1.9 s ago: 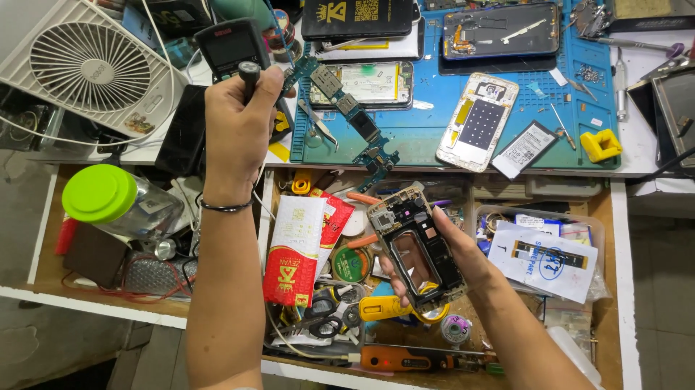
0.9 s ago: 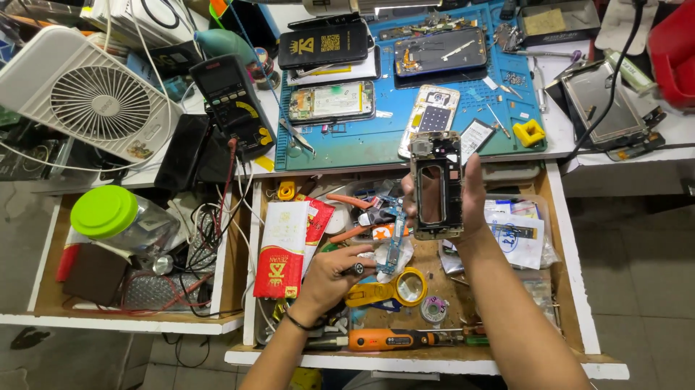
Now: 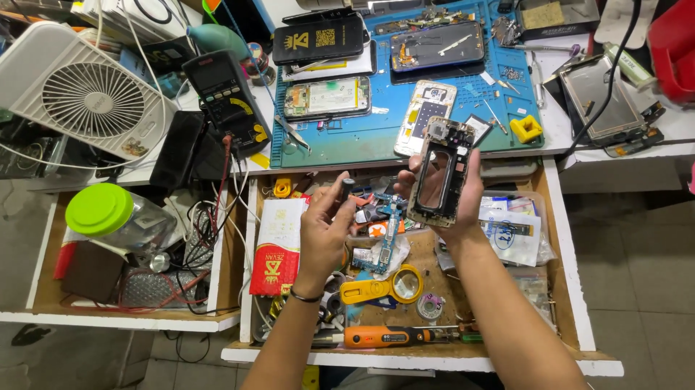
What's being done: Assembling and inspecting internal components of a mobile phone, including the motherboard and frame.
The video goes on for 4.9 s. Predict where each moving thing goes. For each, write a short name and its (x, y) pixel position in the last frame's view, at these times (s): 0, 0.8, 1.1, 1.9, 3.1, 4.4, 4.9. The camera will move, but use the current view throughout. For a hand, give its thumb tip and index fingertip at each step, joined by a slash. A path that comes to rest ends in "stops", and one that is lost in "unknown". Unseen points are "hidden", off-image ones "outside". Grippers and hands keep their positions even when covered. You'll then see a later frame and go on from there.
phone middle frame with rectangular cutout: (441, 173) (414, 189) (409, 188) (399, 188) (368, 204) (365, 211) (365, 211)
black precision screwdriver: (341, 196) hidden hidden hidden (445, 222) stops
left hand: (351, 205)/(346, 176) (384, 229)/(378, 204) (362, 228)/(364, 208) (348, 231)/(365, 192) (347, 247)/(343, 184) (384, 260)/(375, 231) (390, 273)/(377, 232)
right hand: (479, 152)/(431, 146) (450, 164)/(379, 171) (433, 174)/(371, 187) (385, 195)/(368, 193) (489, 140)/(451, 161) (434, 198)/(438, 200) (434, 170)/(426, 170)

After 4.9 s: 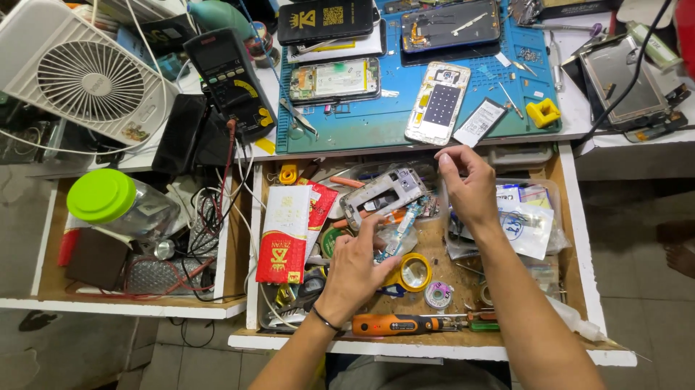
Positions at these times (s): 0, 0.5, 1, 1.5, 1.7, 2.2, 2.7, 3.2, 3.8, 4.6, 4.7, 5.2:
narrow blue-green phone motherboard: (400, 231) (377, 201) (409, 165) (412, 165) (422, 179) (436, 209) (429, 203) (425, 203) (433, 193) (443, 170) (444, 170) (438, 170)
left hand: (398, 263)/(385, 221) (334, 209)/(352, 203) (372, 197)/(387, 184) (378, 204)/(391, 189) (396, 217)/(406, 203) (418, 239)/(428, 225) (419, 242)/(439, 231) (410, 233)/(428, 232) (401, 198)/(398, 189) (425, 176)/(421, 169) stops
right hand: (444, 157)/(435, 157) (465, 150)/(453, 150) (458, 167)/(418, 153) (445, 179)/(413, 161) (443, 183)/(405, 160) (432, 196)/(412, 184) (417, 190)/(436, 185) (420, 191)/(428, 183) (416, 186)/(391, 174) (417, 181)/(410, 206) (410, 180)/(406, 202) (420, 182)/(415, 201)

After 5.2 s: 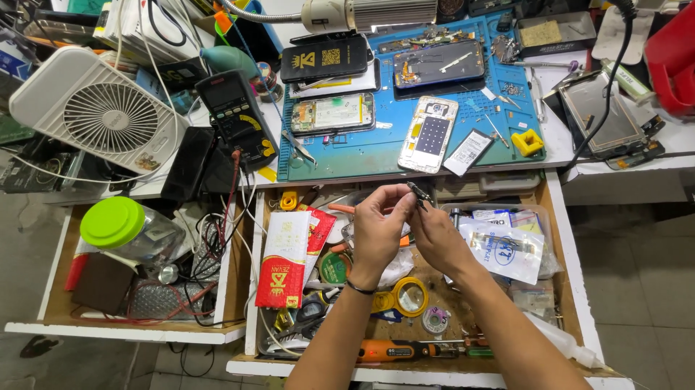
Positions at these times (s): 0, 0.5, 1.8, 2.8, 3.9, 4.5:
narrow blue-green phone motherboard: (419, 197) (415, 194) (425, 191) (464, 193) (435, 221) (425, 216)
left hand: (414, 196)/(413, 192) (411, 193)/(411, 191) (422, 196)/(423, 195) (428, 127)/(425, 133) (406, 163)/(408, 150) (378, 190)/(382, 180)
right hand: (412, 206)/(408, 224) (412, 207)/(405, 216) (422, 203)/(415, 212) (463, 174)/(447, 158) (431, 196)/(405, 186) (439, 203)/(396, 192)

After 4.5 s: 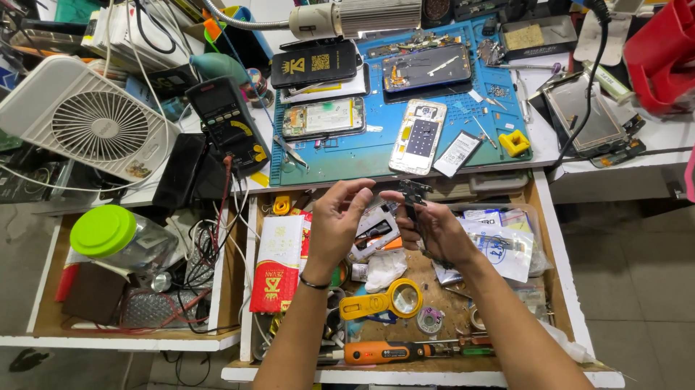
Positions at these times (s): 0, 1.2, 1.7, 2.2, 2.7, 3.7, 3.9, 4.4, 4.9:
narrow blue-green phone motherboard: (416, 217) (418, 217) (416, 216) (417, 216) (413, 216) (422, 229) (423, 228) (426, 228) (465, 204)
left hand: (369, 192)/(373, 181) (405, 187)/(405, 183) (400, 190)/(399, 191) (399, 191)/(397, 196) (396, 195)/(391, 201) (409, 142)/(408, 145) (414, 130)/(413, 130) (416, 128)/(409, 136) (401, 215)/(403, 207)
right hand: (430, 203)/(387, 194) (415, 197)/(411, 209) (410, 199)/(410, 211) (410, 201)/(411, 213) (407, 204)/(408, 215) (414, 198)/(412, 211) (417, 197)/(415, 210) (420, 195)/(417, 208) (483, 168)/(474, 174)

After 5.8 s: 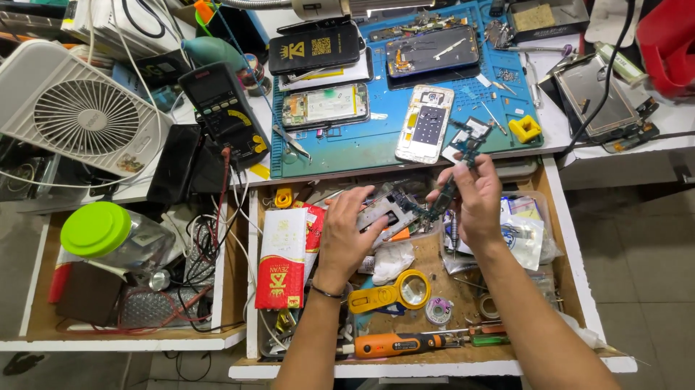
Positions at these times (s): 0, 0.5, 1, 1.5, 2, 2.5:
phone middle frame with rectangular cutout: (382, 218) (382, 215) (336, 191) (349, 192) (344, 204) (398, 152)
narrow blue-green phone motherboard: (451, 182) (493, 179) (484, 187) (458, 202) (460, 198) (484, 188)
left hand: (385, 219)/(374, 186) (372, 252)/(363, 197) (317, 222)/(359, 178) (344, 218)/(359, 177) (327, 223)/(363, 178) (418, 183)/(386, 144)
right hand: (460, 164)/(459, 158) (509, 154)/(499, 151) (496, 155)/(482, 155) (459, 166)/(449, 176) (462, 164)/(452, 173) (507, 158)/(494, 164)

